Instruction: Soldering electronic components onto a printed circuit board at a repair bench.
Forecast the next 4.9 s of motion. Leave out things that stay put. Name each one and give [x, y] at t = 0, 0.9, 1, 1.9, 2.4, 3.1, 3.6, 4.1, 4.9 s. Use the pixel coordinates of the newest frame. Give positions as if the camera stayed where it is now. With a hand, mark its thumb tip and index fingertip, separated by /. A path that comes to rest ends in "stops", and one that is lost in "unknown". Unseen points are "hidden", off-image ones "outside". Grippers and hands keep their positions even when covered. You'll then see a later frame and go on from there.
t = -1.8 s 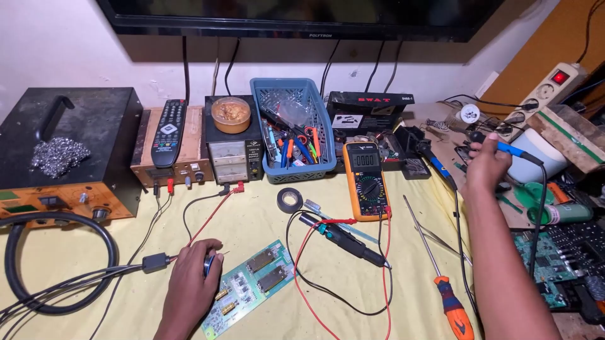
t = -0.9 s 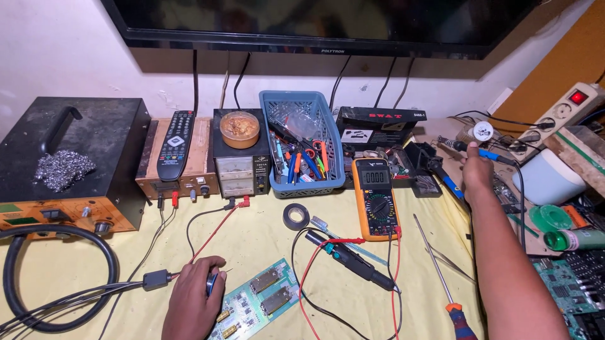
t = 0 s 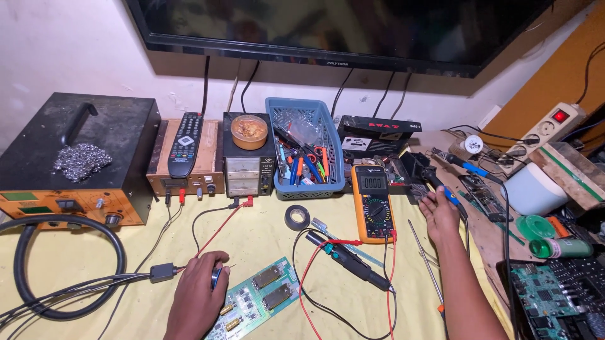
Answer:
blue soldering iron with yellow dial: [445, 193] [429, 268] [412, 272] [351, 286] [337, 288] [333, 300] outside outside outside
steel wool ball: [82, 161] [82, 161] [82, 161] [82, 161] [82, 161] [105, 156] [260, 283] [268, 292] [266, 293]
left hand: [227, 268]/[228, 262] [225, 269]/[228, 261] [225, 269]/[227, 261] [236, 270]/[236, 266] [249, 277]/[251, 261] [108, 162]/[106, 138] [250, 282]/[255, 265] [261, 289]/[256, 285] [259, 291]/[253, 287]
right hand: [440, 186]/[431, 192] [425, 272]/[431, 253] [408, 276]/[412, 255] [351, 280]/[350, 267] [335, 288]/[335, 271] [322, 295]/[326, 280] outside/[346, 324] outside outside/[324, 339]

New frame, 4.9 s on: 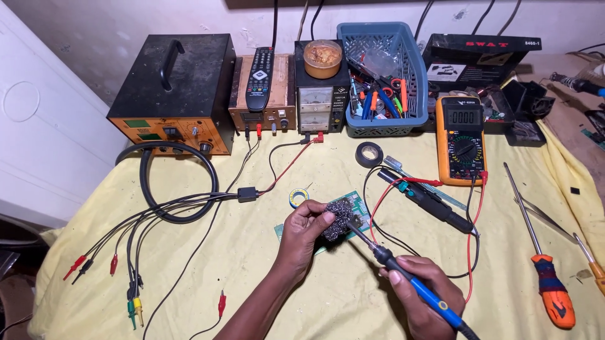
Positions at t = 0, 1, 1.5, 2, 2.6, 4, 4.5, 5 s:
blue soldering iron with yellow dial: [406, 277] [403, 279] [426, 270] [425, 272] [395, 225] [383, 224] [381, 224] [378, 228]
steel wool ball: [338, 218] [337, 218] [340, 221] [342, 227] [288, 176] [291, 183] stops
left hand: [332, 215]/[326, 212] [330, 215]/[324, 210] [333, 219]/[327, 215] [337, 222]/[333, 217] [291, 180]/[290, 167] [296, 187]/[292, 169] stops
right hand: [390, 275]/[397, 262] [390, 273]/[394, 267] [430, 264]/[423, 261] [422, 263]/[414, 261] [387, 217]/[385, 220] [372, 218]/[372, 224] [369, 218]/[370, 226] [366, 222]/[368, 229]

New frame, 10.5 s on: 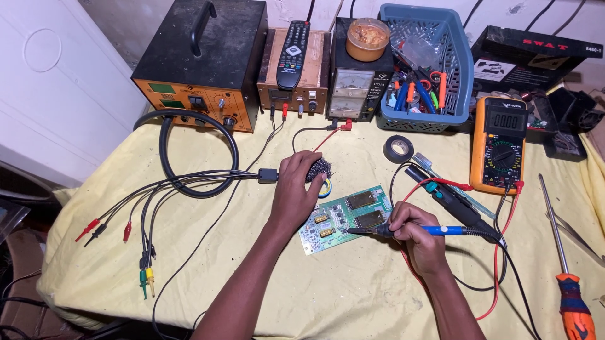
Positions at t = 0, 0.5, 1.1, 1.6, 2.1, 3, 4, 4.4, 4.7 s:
small blue solder wire spool: [324, 187] [324, 187] [324, 187] [324, 187] [323, 191] [317, 184] [295, 184] stops
left hand: [323, 175]/[321, 156] [322, 175]/[321, 156] [323, 176]/[321, 155] [316, 166]/[313, 148] [329, 202]/[330, 186] [322, 192]/[329, 167] [309, 174]/[308, 173] [310, 175]/[309, 173] [312, 180]/[310, 179]

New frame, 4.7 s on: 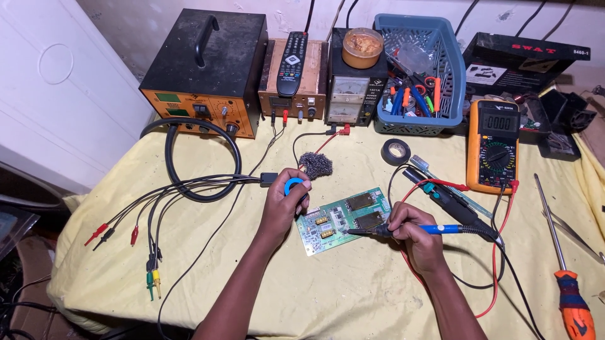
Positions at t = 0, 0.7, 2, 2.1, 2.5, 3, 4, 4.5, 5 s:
small blue solder wire spool: [295, 187] [297, 188] [301, 190] [301, 190] [300, 190] [301, 191] [304, 193] stops
left hand: [311, 182]/[309, 181] [312, 185]/[312, 181] [316, 187]/[315, 184] [316, 188]/[315, 185] [316, 188]/[317, 186] [317, 189]/[316, 186] [320, 192]/[320, 187] [322, 196]/[321, 191] [321, 197]/[322, 192]

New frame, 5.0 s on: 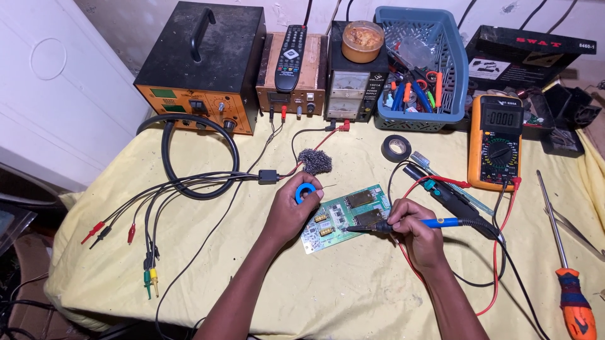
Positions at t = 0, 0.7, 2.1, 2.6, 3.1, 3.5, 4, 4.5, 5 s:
small blue solder wire spool: [305, 193] [305, 193] [311, 199] [316, 207] stops
left hand: [320, 195]/[321, 189] [321, 195]/[320, 190] [324, 199]/[326, 196] [327, 209]/[330, 207] stops

